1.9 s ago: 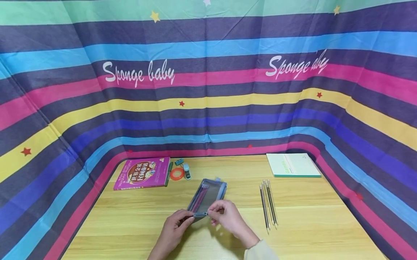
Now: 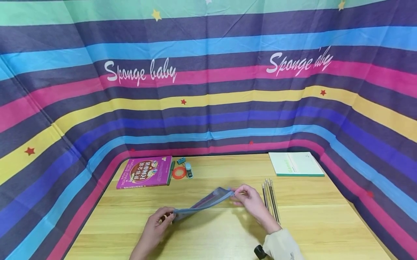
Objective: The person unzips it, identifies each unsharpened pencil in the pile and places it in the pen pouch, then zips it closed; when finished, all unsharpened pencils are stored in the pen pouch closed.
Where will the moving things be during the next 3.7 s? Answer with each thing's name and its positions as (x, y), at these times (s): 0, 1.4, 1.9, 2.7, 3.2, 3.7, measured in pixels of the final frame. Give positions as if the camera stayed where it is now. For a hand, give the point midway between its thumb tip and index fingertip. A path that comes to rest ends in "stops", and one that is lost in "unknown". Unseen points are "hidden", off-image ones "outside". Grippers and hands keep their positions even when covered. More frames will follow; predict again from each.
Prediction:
left hand: (173, 217) (177, 210) (177, 211) (177, 213) (177, 214) (172, 203)
right hand: (234, 197) (235, 206) (233, 208) (231, 210) (231, 211) (234, 201)

